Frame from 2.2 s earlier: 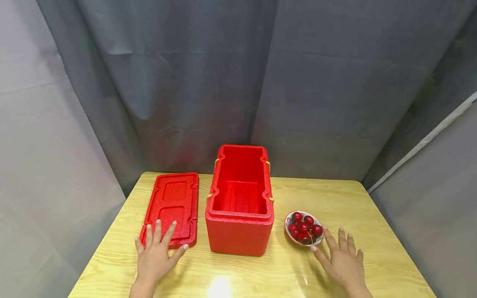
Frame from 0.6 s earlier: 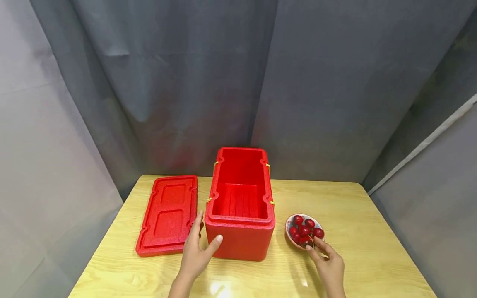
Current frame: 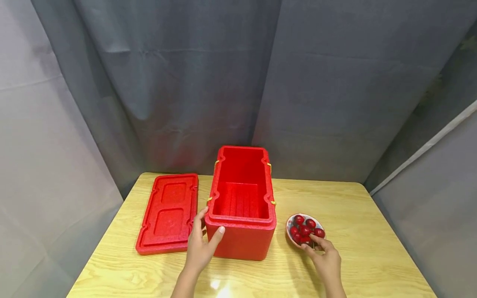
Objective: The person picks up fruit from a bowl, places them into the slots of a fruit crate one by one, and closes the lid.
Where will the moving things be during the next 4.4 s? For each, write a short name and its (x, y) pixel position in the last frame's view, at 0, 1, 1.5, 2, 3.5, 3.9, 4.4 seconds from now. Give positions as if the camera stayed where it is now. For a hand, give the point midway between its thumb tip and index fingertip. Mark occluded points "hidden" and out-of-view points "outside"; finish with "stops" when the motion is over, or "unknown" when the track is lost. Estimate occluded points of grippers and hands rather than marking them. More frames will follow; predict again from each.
red cherry with stem: (306, 241) (311, 237) (315, 234) (312, 227) (279, 187) (267, 180) (256, 168)
left hand: (223, 215) (226, 211) (229, 210) (230, 208) stops
right hand: (311, 237) (317, 234) (321, 231) (317, 225) (285, 186) (273, 180) (262, 167)

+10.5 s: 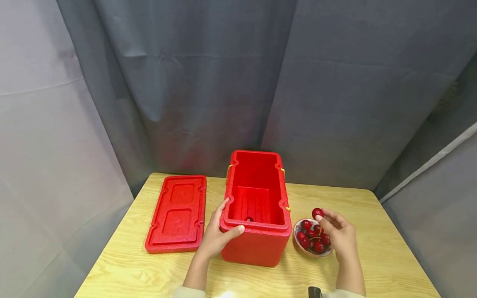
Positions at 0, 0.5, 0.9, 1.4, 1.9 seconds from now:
red cherry with stem: (317, 214) (311, 185) (302, 168) (279, 162) (262, 170)
right hand: (324, 210) (318, 183) (308, 167) (285, 161) (268, 169)

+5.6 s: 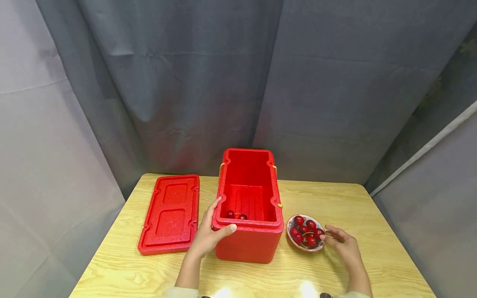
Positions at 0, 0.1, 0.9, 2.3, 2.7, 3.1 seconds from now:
red cherry with stem: (319, 233) (319, 234) (325, 234) (299, 177) (282, 165) (273, 163)
right hand: (328, 227) (327, 227) (328, 228) (304, 176) (289, 165) (278, 162)

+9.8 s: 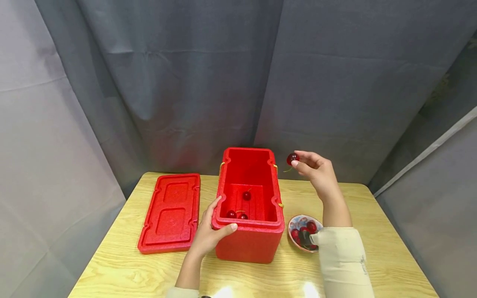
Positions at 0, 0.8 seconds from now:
dark red cherry with stem: (292, 159) (267, 151)
right hand: (299, 158) (274, 150)

